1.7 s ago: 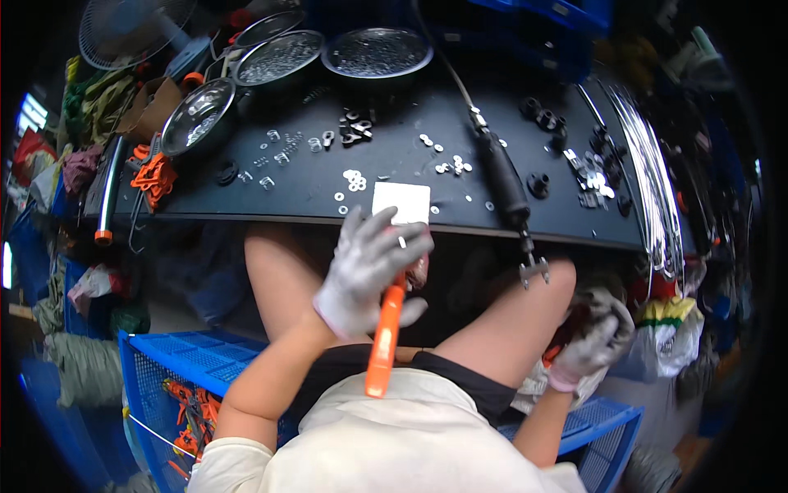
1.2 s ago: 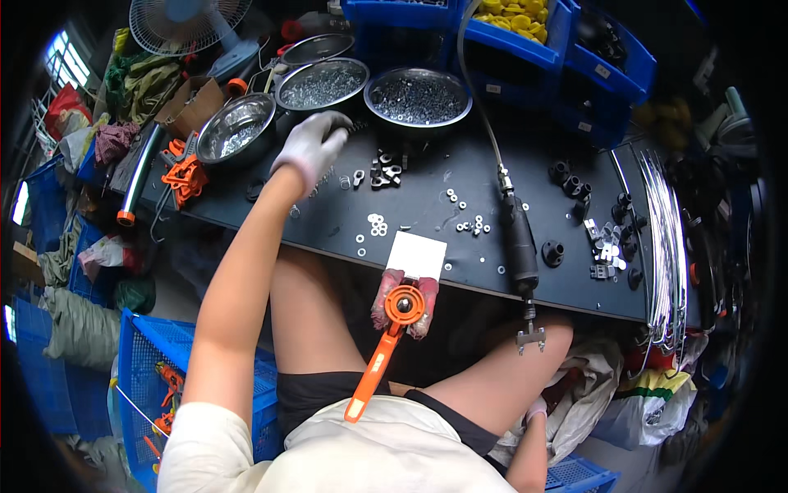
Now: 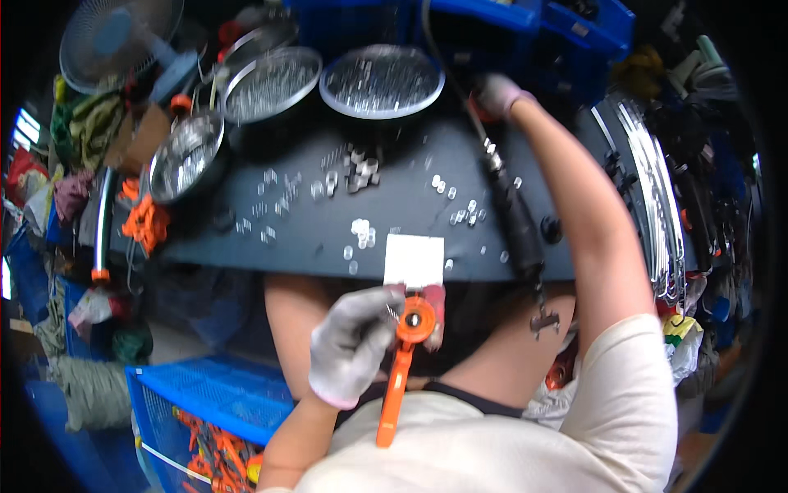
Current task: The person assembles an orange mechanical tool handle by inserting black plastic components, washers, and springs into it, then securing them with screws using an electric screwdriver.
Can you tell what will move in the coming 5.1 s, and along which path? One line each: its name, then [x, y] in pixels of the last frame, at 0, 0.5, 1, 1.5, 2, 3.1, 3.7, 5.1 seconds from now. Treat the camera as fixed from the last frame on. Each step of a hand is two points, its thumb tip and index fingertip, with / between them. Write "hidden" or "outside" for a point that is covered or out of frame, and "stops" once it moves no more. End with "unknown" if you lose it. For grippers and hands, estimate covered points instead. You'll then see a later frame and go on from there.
orange tool handle: [401, 361] [401, 361] [401, 361] [395, 378] [401, 370] [395, 385] stops
orange plastic cup housing: [478, 104] [503, 91] [507, 111] [457, 362] [490, 372] [412, 320] [422, 316] [421, 313]
black flanged plug with holes: [550, 229] [550, 229] [550, 229] [550, 229] [550, 229] [551, 224] [479, 252] [412, 319]
small metal spring: [394, 313] [400, 315] [406, 317] [412, 318] [412, 318] [412, 318] [412, 318] hidden
left hand: [393, 322]/[383, 291] [408, 323]/[413, 310] [419, 334]/[422, 319] [431, 358]/[401, 279] [432, 338]/[415, 287] [421, 338]/[405, 287] [441, 341]/[418, 282] [447, 339]/[421, 275]
right hand: [473, 98]/[467, 93] [504, 86]/[504, 69] [506, 103]/[503, 94] [440, 336]/[435, 328] [480, 378]/[480, 345] [554, 222]/[563, 210] [485, 261]/[485, 233] [462, 329]/[434, 325]

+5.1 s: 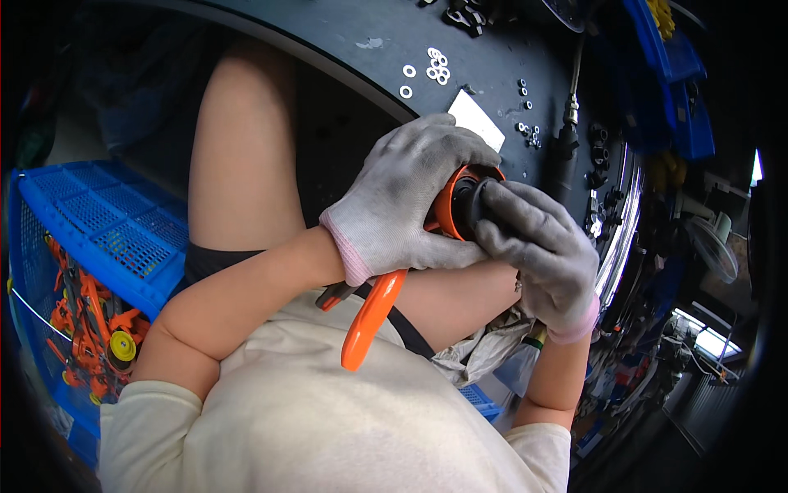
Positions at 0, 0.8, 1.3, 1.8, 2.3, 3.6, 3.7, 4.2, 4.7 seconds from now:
orange tool handle: [392, 281] [392, 281] [413, 255] [411, 252] [417, 247] [391, 278] stops
black pneumatic screwdriver: [563, 163] [563, 163] [563, 163] [563, 163] [563, 163] [636, 270] [629, 280] [635, 294] [660, 242]
left hand: [459, 247]/[489, 161] [362, 160]/[364, 133] [384, 196]/[390, 172] [390, 203]/[388, 188] [391, 202]/[400, 183] [458, 263]/[487, 165] [458, 265]/[488, 165] [457, 259]/[486, 165] [476, 243]/[484, 162]
right hand: [500, 248]/[484, 228] [423, 263]/[428, 218] [370, 251]/[382, 217] [378, 239]/[369, 235] [374, 247]/[379, 231] [673, 316]/[667, 265] [667, 327]/[663, 279] [663, 339]/[664, 284] [719, 252]/[702, 127]

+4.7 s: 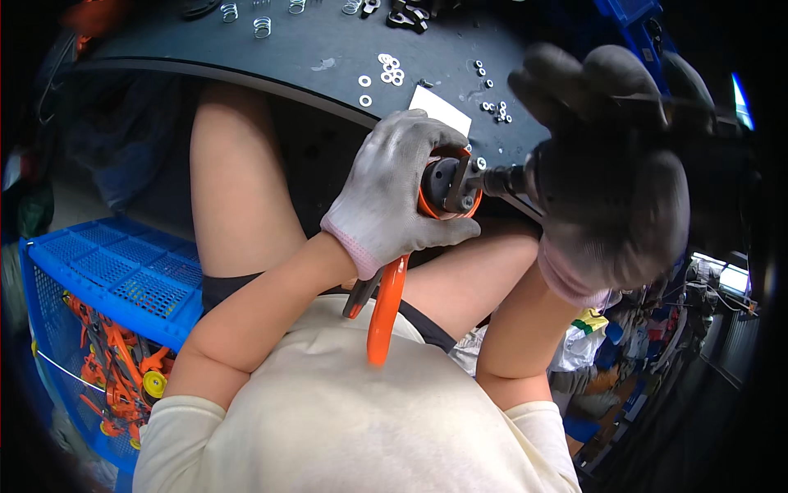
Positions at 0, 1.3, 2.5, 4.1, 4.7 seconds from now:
black pneumatic screwdriver: [628, 179] [640, 150] [659, 142] [659, 157] [571, 121]
left hand: [462, 225]/[451, 148] [460, 223]/[455, 144] [460, 223]/[464, 116] [448, 224]/[443, 146] [455, 220]/[459, 138]
right hand: [691, 169]/[638, 49] [633, 126]/[607, 53] [599, 145]/[570, 31] [642, 120]/[617, 93] [552, 126]/[581, 112]

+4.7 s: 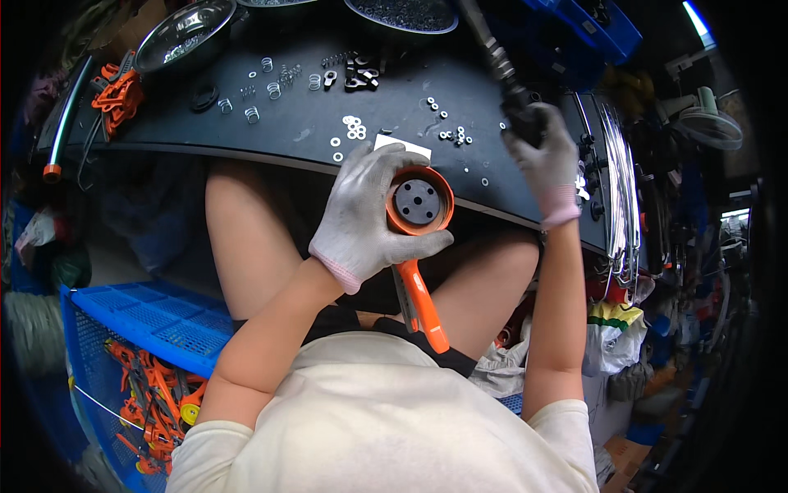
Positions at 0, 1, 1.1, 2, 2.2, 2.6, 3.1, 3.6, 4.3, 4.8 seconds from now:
orange plastic cup housing: [419, 202] [398, 102] [378, 152] [292, 232] [294, 214] [383, 215] [405, 216] [404, 220] [405, 216] [405, 210]
black flanged plug with holes: hidden [552, 138] [552, 138] [552, 138] [552, 138] [552, 138] [560, 136] [450, 188] [404, 210] [405, 205]
black pneumatic screwdriver: [527, 121] [508, 144] stops
black plastic ring: hidden [433, 148] [433, 148] [391, 138] [397, 212] [401, 221] [401, 221] [401, 221] hidden hidden
left hand: [429, 235]/[413, 166] [417, 149]/[413, 64] [407, 195]/[381, 105] [328, 269]/[273, 188] [323, 244]/[275, 171] [401, 259]/[382, 178] [417, 255]/[404, 183] [416, 263]/[406, 187] [418, 259]/[409, 182] [416, 252]/[405, 174]
right hand: [509, 132]/[533, 109] [561, 149]/[555, 152] [545, 160]/[552, 160] [410, 168]/[403, 151] [413, 241]/[415, 220] [584, 141]/[584, 144] [566, 135]/[567, 130] [464, 197]/[453, 173] [440, 242]/[410, 215] [439, 238]/[409, 217]

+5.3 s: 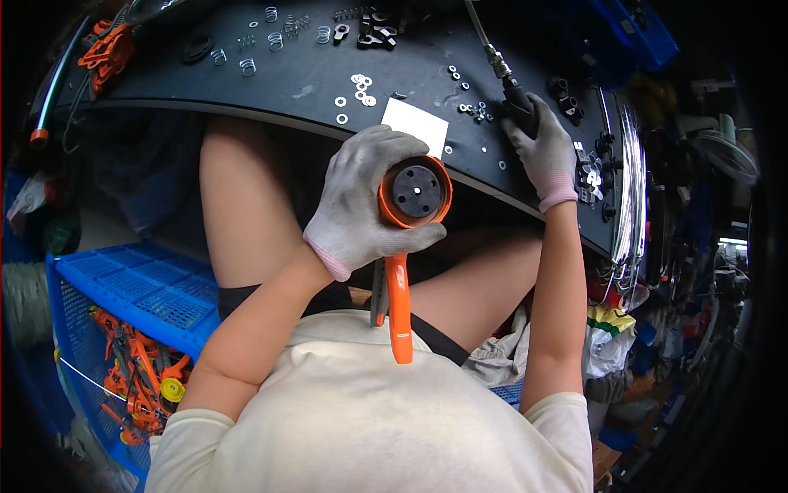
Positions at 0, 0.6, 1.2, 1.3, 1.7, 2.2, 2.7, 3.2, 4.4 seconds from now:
black pneumatic screwdriver: [523, 113] [597, 137] [634, 135] [655, 148] [676, 272] [599, 396] [619, 394] [669, 225] [593, 114]
left hand: [418, 231]/[416, 151] [415, 228]/[415, 147] [417, 222]/[412, 138] [419, 226]/[407, 124] [540, 338]/[563, 191] [506, 403]/[560, 339] [531, 399]/[546, 331] [430, 240]/[421, 149] [438, 235]/[415, 148]
right hand: [511, 120]/[532, 101] [656, 123]/[621, 56] [674, 119]/[633, 31] [696, 139]/[654, 41] unknown

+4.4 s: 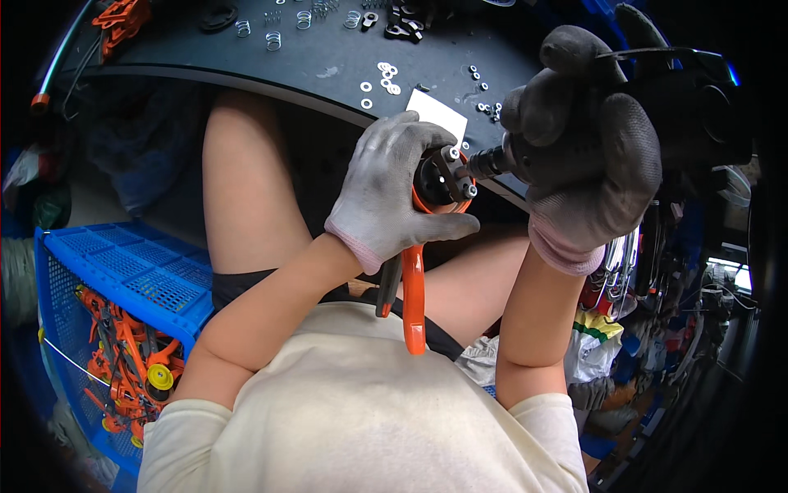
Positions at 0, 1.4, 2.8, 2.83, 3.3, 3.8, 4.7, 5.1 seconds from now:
orange tool handle: [412, 261] [412, 261] [412, 261] [421, 243] [380, 238] [352, 255] stops
black pneumatic screwdriver: [628, 129] [588, 103] [545, 141] stops
left hand: [454, 229]/[441, 142] [463, 215]/[440, 138] [352, 224]/[352, 206] [352, 235]/[356, 217] [360, 225]/[357, 218] [354, 145]/[358, 127] [357, 158]/[359, 139] [354, 155]/[356, 139]
right hand: [620, 107]/[549, 41] [615, 55]/outside [393, 272]/[393, 224] [387, 267]/[381, 227] [345, 236]/[350, 223] [604, 39]/[591, 29] outside outside

